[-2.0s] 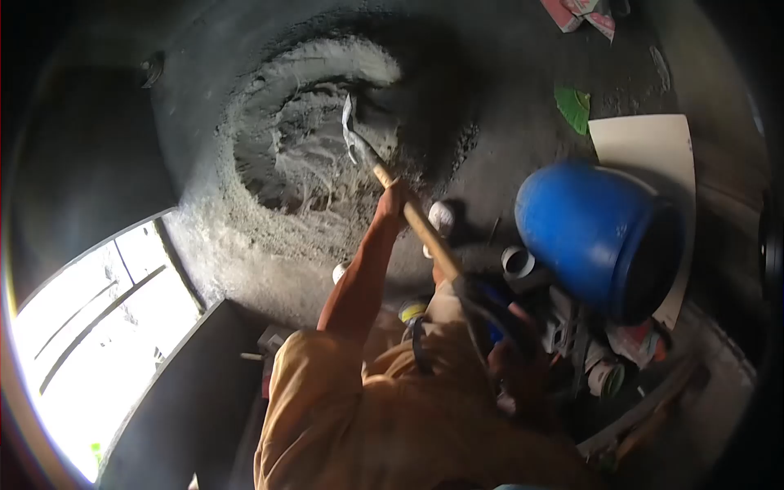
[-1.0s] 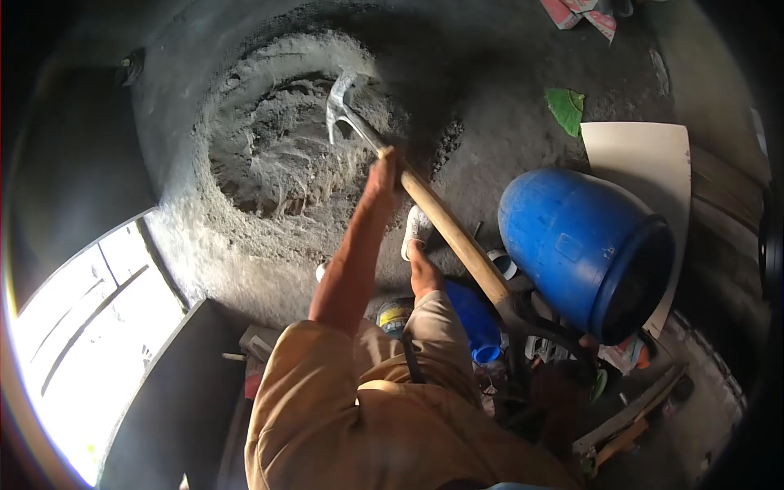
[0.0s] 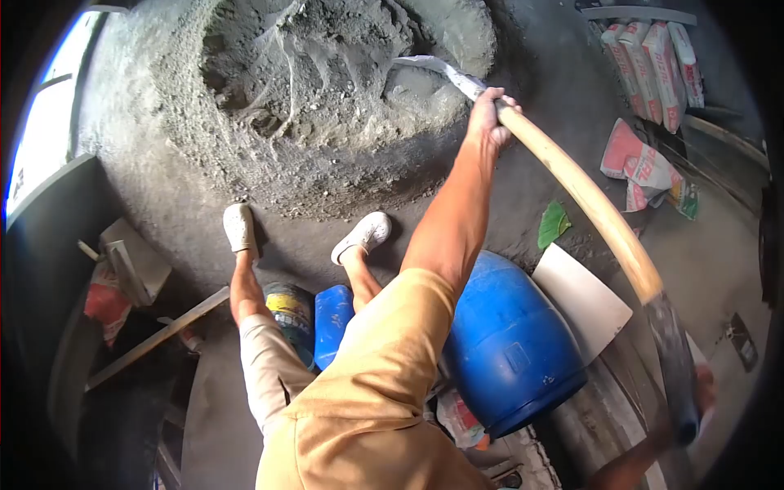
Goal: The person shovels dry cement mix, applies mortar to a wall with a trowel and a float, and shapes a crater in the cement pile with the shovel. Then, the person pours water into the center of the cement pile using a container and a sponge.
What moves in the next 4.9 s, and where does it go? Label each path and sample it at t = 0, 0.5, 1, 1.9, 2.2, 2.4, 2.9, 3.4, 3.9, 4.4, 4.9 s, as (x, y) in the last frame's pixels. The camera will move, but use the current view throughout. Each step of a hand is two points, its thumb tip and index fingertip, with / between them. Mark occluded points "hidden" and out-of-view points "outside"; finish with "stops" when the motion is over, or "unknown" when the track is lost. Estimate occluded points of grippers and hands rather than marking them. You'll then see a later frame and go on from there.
shovel with wooden shaft and black D-handle: (566, 171) (526, 171) (482, 254) (320, 340) (279, 331) (255, 330) (296, 367) (329, 288) (235, 278) (384, 402) (371, 417)
left hand: (502, 86)/(502, 92) (458, 95)/(460, 99) (439, 155)/(442, 161) (310, 196)/(316, 204) (271, 193)/(275, 198) (241, 180)/(246, 184) (251, 159)/(256, 163) (318, 182)/(318, 187) (248, 133)/(251, 136) (351, 220)/(351, 226) (356, 271)/(359, 271)
right hand: (694, 386)/(690, 392) (719, 409)/(721, 391) (608, 467)/(608, 469) outside outside outside outside (403, 454)/(424, 445) (299, 464)/(307, 459) outside outside

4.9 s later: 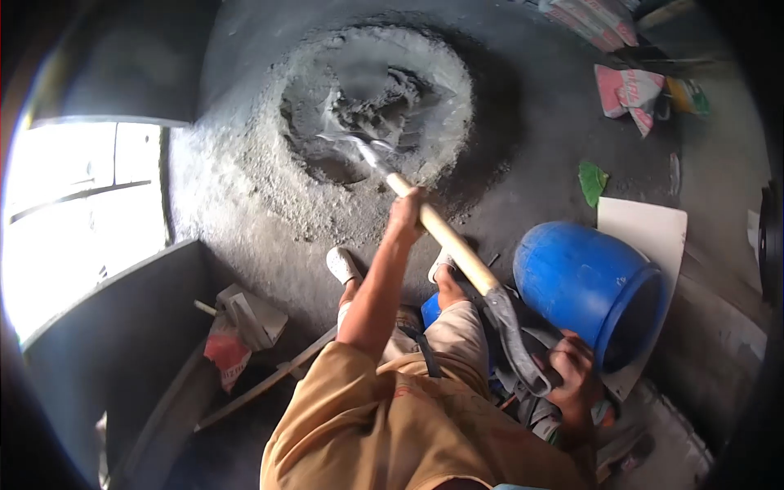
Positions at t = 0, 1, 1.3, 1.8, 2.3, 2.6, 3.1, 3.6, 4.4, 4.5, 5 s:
shovel with wooden shaft and black D-handle: (441, 230) (613, 225) (546, 227) (467, 227) (520, 241) (512, 211) (503, 228) (520, 228) (291, 275) (247, 264) (133, 156)
left hand: (421, 188)/(424, 192) (268, 314)/(269, 307) (434, 232)/(440, 223) (445, 193)/(454, 203) (515, 213)/(516, 220) (503, 180)/(502, 187) (504, 205)/(507, 214) (528, 214)/(522, 225) (306, 397)/(312, 396) (287, 400)/(293, 400) (196, 382)/(201, 384)
right hand: (531, 361)/(548, 364) (668, 347)/(673, 336) (647, 388)/(670, 378) (544, 320)/(546, 314) (622, 386)/(624, 386) (612, 370)/(616, 370) (578, 347)/(579, 350) (625, 400)/(632, 402) unknown

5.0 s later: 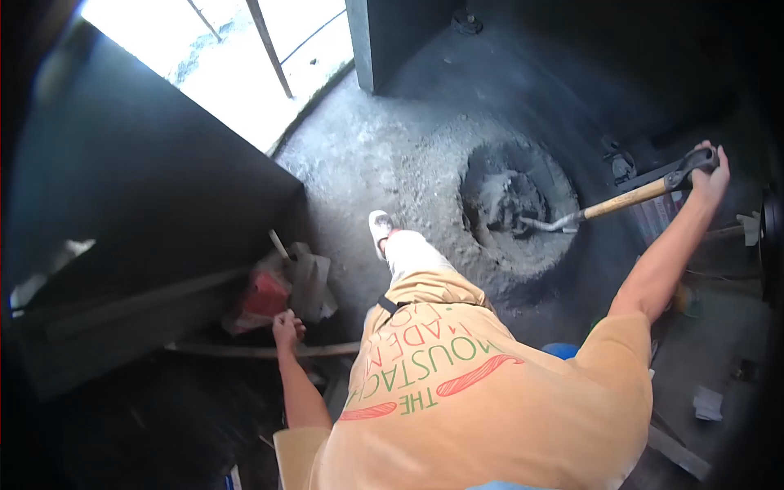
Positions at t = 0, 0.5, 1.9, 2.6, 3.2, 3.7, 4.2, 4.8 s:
shovel with wooden shaft and black D-handle: (625, 200) (537, 73) hidden (406, 18) stops
left hand: (288, 311)/(289, 316) (286, 270)/(290, 277) (324, 30)/(320, 38) (409, 49)/(405, 48) (425, 152)/(423, 147) (464, 242)/(460, 234) (527, 314)/(522, 307) (484, 310)/(479, 298)
right hand: (717, 145)/(712, 144) outside outside (334, 214)/(330, 215) (304, 283)/(305, 283) (322, 342)/(320, 339) (365, 407)/(363, 405) (403, 432)/(401, 429)

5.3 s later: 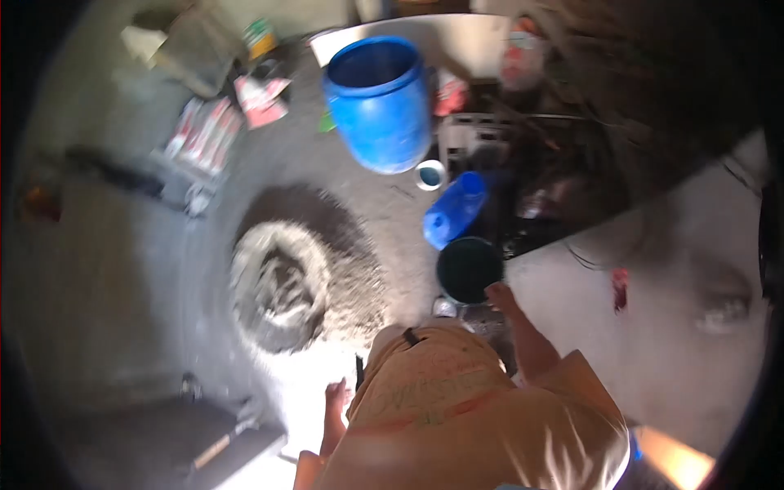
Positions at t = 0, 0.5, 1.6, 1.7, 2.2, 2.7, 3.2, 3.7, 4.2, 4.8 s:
small white plastic container: (430, 175) (430, 175) (430, 175) (430, 175) (430, 175) (429, 177) (425, 181) (357, 222) (288, 314) (280, 298)
blue-green sponge: hidden hidden hidden hidden (393, 155) (419, 173) (414, 176) (344, 216) (293, 312) (262, 314)
left hand: (345, 379)/(346, 384) (324, 376)/(325, 378) (323, 393)/(327, 398) (322, 393)/(326, 397) (304, 357)/(303, 363) (350, 272)/(351, 276) (347, 290)/(348, 294) (329, 240)/(324, 238) (298, 313)/(290, 305) (251, 315)/(256, 305)
right hand: (486, 290)/(487, 291) (481, 332)/(482, 334) unknown

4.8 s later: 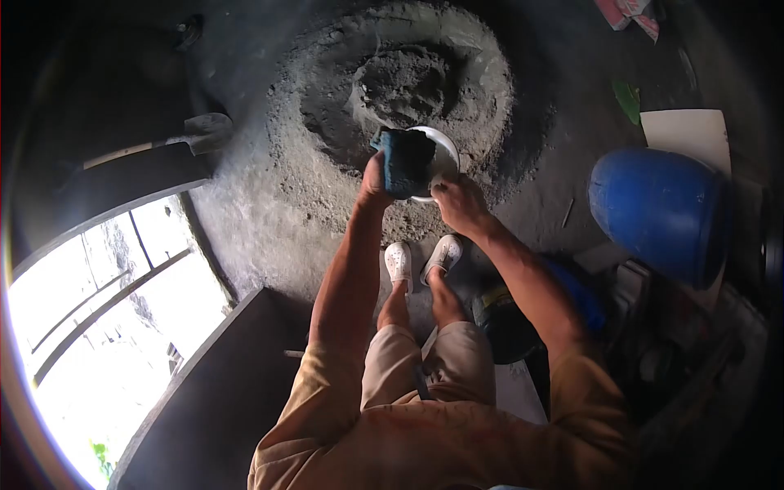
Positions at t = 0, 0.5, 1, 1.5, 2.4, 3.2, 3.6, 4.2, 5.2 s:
small white plastic container: (435, 162) (388, 155) (352, 147) (353, 120) (514, 389) (507, 395) (515, 381) (508, 411) (446, 453)
blue-green sponge: (403, 162) (323, 135) (200, 199) (184, 256) (322, 246) (445, 88) (443, 98) (493, 169) (412, 49)
left hand: (390, 142)/(413, 138) (283, 107)/(323, 97) (191, 188)/(208, 174) (182, 252)/(193, 241) (320, 228)/(345, 208) (481, 78)/(474, 80) (457, 83)/(471, 88) (482, 153)/(504, 162) (411, 58)/(427, 67)
right hand: (445, 198)/(439, 194) (400, 183)/(403, 175) (352, 165)/(361, 152) (345, 136)/(350, 135) (493, 407)/(499, 405) (487, 407)/(490, 407) (496, 394)/(498, 396) (493, 424)/(491, 425) (430, 452)/(442, 455)

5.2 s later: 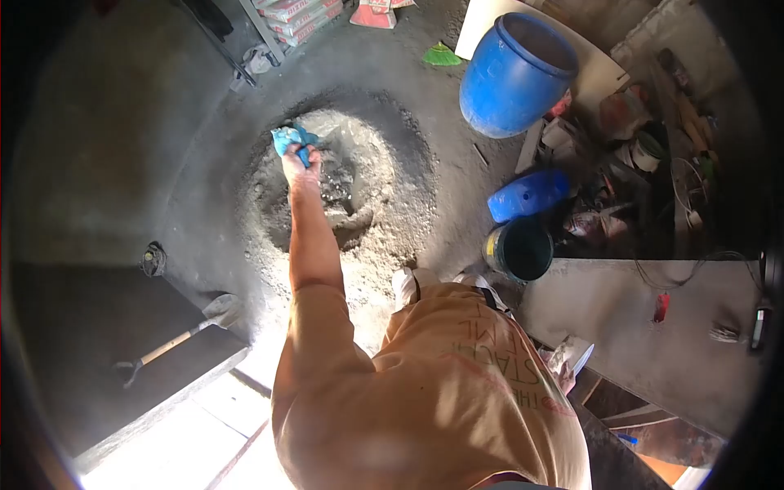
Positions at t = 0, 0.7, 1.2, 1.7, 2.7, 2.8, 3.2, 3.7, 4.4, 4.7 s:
small white plastic container: (571, 358) (573, 357) (581, 354) (572, 357) (572, 353) (573, 353) (576, 353) (581, 345) (573, 297) (554, 268)
blue-green sponge: (293, 141) (280, 159) (295, 160) (297, 159) (298, 163) (299, 160) (294, 161) (279, 167) (295, 174) (362, 179)
left hand: (293, 140)/(299, 138) (289, 158)/(282, 155) (289, 145)/(296, 153) (299, 150)/(298, 152) (304, 151)/(299, 153) (306, 150)/(301, 150) (298, 147)/(296, 149) (271, 149)/(279, 159) (288, 157)/(295, 163) (358, 161)/(362, 164)
right hand: (558, 368)/(569, 361) (573, 364)/(571, 365) (573, 360)/(575, 363) (566, 364)/(570, 366) (568, 361)/(570, 362) (567, 362)/(569, 363) (571, 360)/(572, 363) (576, 353)/(582, 355) (566, 312)/(568, 315) (551, 276)/(555, 276)

